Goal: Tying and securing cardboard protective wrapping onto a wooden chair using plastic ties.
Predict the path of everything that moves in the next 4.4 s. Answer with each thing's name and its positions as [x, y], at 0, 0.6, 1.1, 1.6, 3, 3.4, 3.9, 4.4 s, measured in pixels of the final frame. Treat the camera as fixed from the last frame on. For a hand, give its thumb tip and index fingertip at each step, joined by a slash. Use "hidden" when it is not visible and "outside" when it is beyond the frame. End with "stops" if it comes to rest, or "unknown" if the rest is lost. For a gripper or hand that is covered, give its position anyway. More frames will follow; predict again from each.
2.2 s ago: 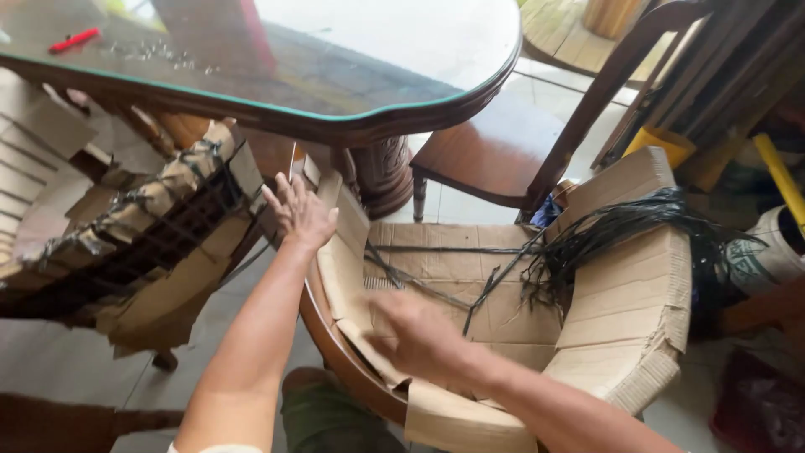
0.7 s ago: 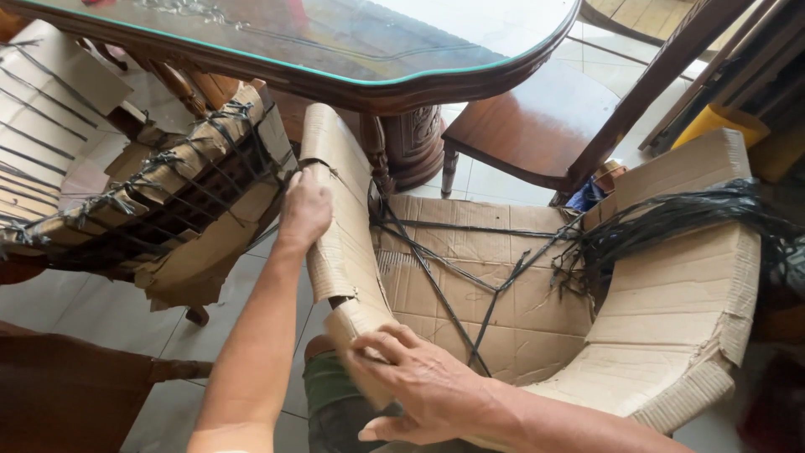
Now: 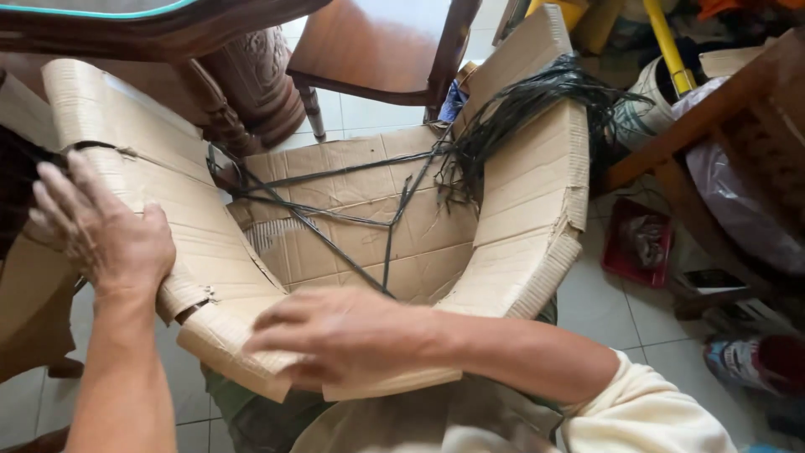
folded cardboard sheet: [208, 258] [215, 273] [215, 281] [213, 284] [228, 300] [223, 309] [198, 314] [198, 314]
black plastic tie: hidden hidden hidden [346, 125] [300, 139] [302, 256] [217, 298] [217, 302]
left hand: [147, 207]/[69, 166] [196, 199]/[180, 186] [190, 228]/[161, 200] [198, 221]/[192, 197] [234, 229]/[233, 226] [236, 230]/[233, 229] [158, 296]/[164, 295] [240, 284]/[251, 281]
right hand: [288, 383]/[246, 348] [498, 95]/[493, 89] [488, 96]/[492, 100] [390, 90]/[387, 86] [293, 153]/[297, 164] [299, 258]/[294, 259] [255, 252]/[267, 273] [260, 254]/[273, 274]

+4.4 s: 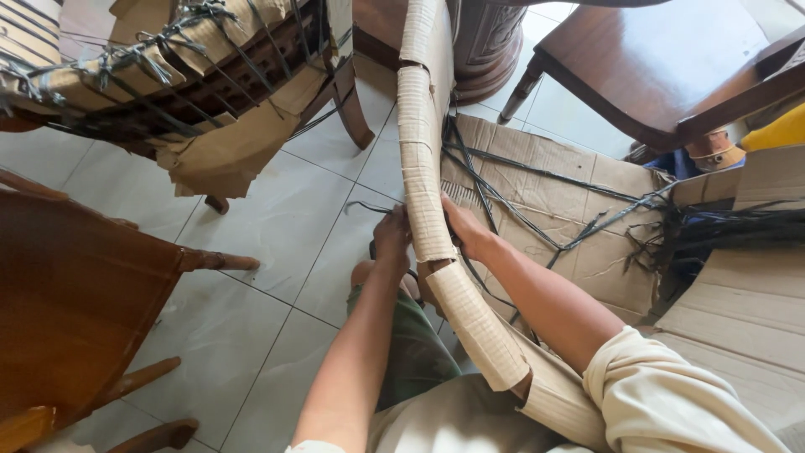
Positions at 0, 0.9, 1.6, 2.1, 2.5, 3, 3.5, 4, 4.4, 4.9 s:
black plastic tie: [375, 209] [384, 199] [414, 191] [424, 186] [420, 183] [399, 172] [392, 168] [381, 172] [380, 175] [379, 205]
left hand: [400, 205]/[406, 207] [380, 173]/[397, 188] [421, 193]/[431, 185] [417, 171]/[420, 199] [402, 168]/[410, 176] [404, 169]/[407, 186] [404, 165]/[403, 180] [383, 159]/[384, 175] [383, 168]/[383, 185] [372, 160]/[367, 164]
right hand: [437, 189]/[432, 212] [447, 183]/[448, 186] [417, 173]/[416, 173] [427, 157]/[423, 167] [426, 154]/[425, 164] [413, 169]/[395, 154] [401, 179]/[407, 160] [394, 193]/[393, 175] [388, 198]/[390, 187] [388, 201]/[391, 202]

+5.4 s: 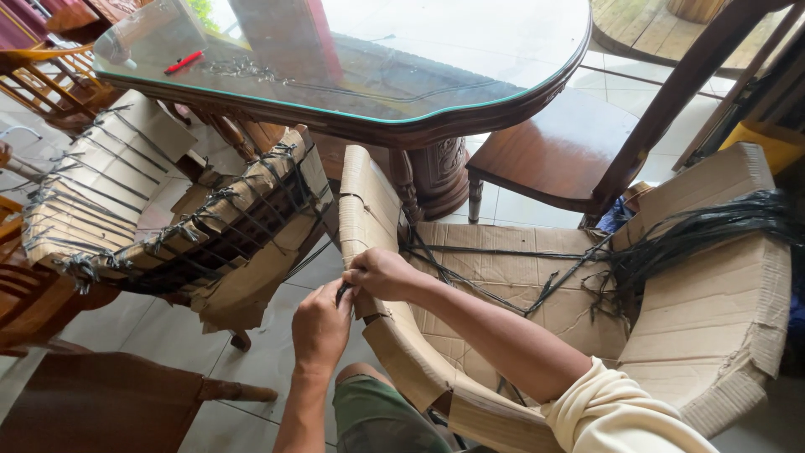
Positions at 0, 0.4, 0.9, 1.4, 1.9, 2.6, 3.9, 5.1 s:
black plastic tie: [345, 289] [347, 287] [366, 281] [368, 281] [369, 277] [366, 275] [355, 271] [361, 279]
left hand: [356, 291]/[345, 282] [351, 292]/[342, 303] [347, 287]/[346, 305] [357, 277]/[364, 284] [368, 275]/[368, 274] [359, 270]/[360, 272] [355, 281]/[326, 261] [351, 284]/[338, 268]
right hand: [345, 279]/[347, 286] [350, 276]/[359, 282] [373, 271]/[385, 278] [370, 257]/[384, 269] [354, 254]/[358, 267] [358, 262]/[356, 265] [354, 273]/[350, 266] [360, 273]/[361, 269]

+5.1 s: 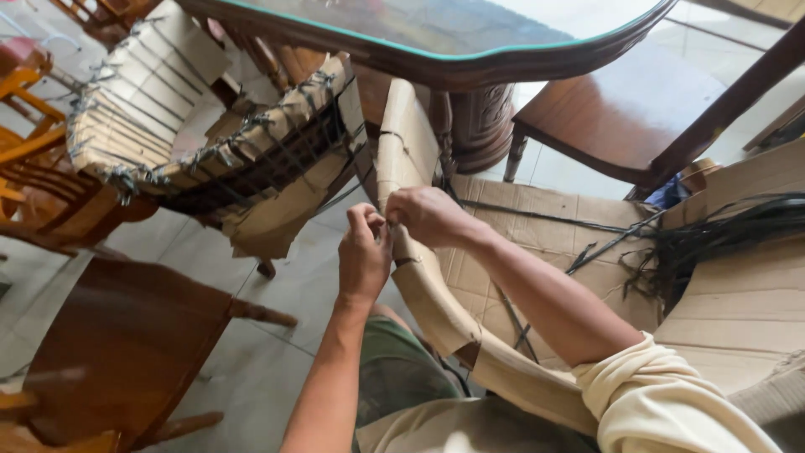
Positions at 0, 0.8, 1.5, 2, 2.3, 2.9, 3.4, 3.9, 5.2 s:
folded cardboard sheet: [418, 252] [418, 252] [418, 252] [418, 252] [417, 237] [442, 225] [437, 231] [439, 229] [408, 233]
black plastic tie: [390, 226] [395, 225] [390, 228] [399, 227] [406, 212] stops
left hand: [383, 229]/[372, 210] [396, 228]/[393, 226] [379, 240]/[379, 240] [401, 258]/[398, 245] [476, 322]/[460, 303] [509, 330]/[498, 320] [508, 346]/[504, 334] [502, 352]/[500, 338] [613, 187]/[601, 195]
right hand: [392, 219]/[393, 215] [394, 222]/[394, 220] [400, 222]/[406, 220] [423, 224]/[412, 209] [498, 316]/[497, 303] [515, 375]/[528, 334] [534, 370]/[532, 346] [534, 356]/[533, 336] [692, 200]/[732, 203]

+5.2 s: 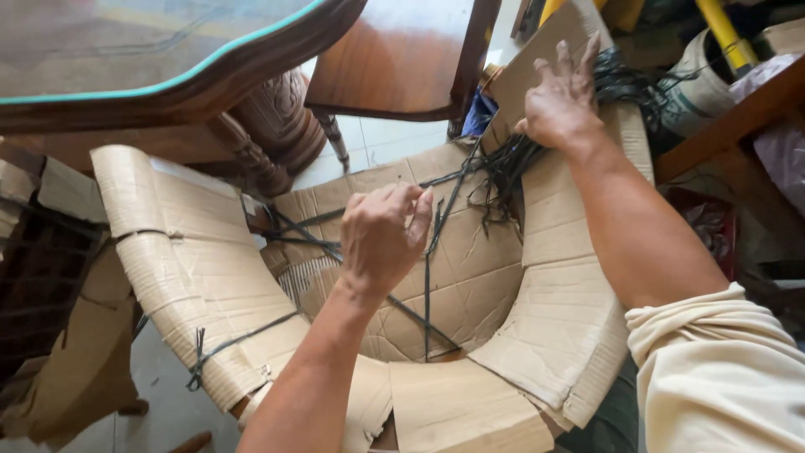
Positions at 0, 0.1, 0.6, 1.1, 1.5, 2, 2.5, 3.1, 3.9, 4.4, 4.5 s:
black plastic tie: hidden hidden [497, 40] [416, 163] [369, 149] [377, 117] [420, 332] [444, 417] [458, 343] [492, 395] [499, 384]
left hand: [426, 188]/[421, 199] [429, 194]/[422, 202] [429, 199]/[419, 194] [426, 186]/[428, 178] [283, 152]/[317, 175] [266, 156]/[300, 176] [388, 201]/[352, 167] outside/[434, 423] outside/[425, 407] outside outside
right hand: [512, 124]/[545, 109] [521, 123]/[546, 112] [516, 30]/[515, 36] [429, 141]/[425, 139] [433, 140]/[440, 139] [470, 98]/[470, 111] [483, 365]/[503, 373] [488, 404]/[492, 410] [514, 383]/[510, 384] [624, 365]/[625, 360] [716, 333]/[696, 330]

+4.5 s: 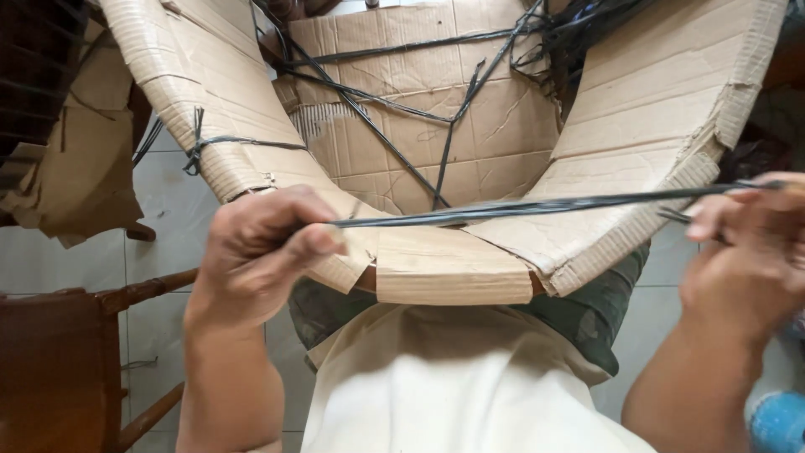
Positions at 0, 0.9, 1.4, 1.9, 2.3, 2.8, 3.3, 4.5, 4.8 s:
black plastic tie: [535, 206] [516, 172] [457, 231] [409, 266] [431, 148] [411, 210] [423, 221] [460, 281] [479, 290]
left hand: [338, 253]/[351, 253] [396, 276]/[394, 263] [363, 287]/[357, 298] [363, 299]/[354, 295] [273, 257]/[284, 255] [325, 241]/[333, 242] [359, 299]/[366, 298] [458, 356]/[451, 367] [460, 357]/[463, 366]
right hand: [772, 200]/[745, 203] [633, 216]/[665, 144] [481, 260]/[472, 234] [450, 245]/[441, 252] [449, 141]/[452, 145] [413, 208]/[424, 212] [425, 223]/[433, 228] [494, 263]/[507, 270] [492, 315]/[515, 313]

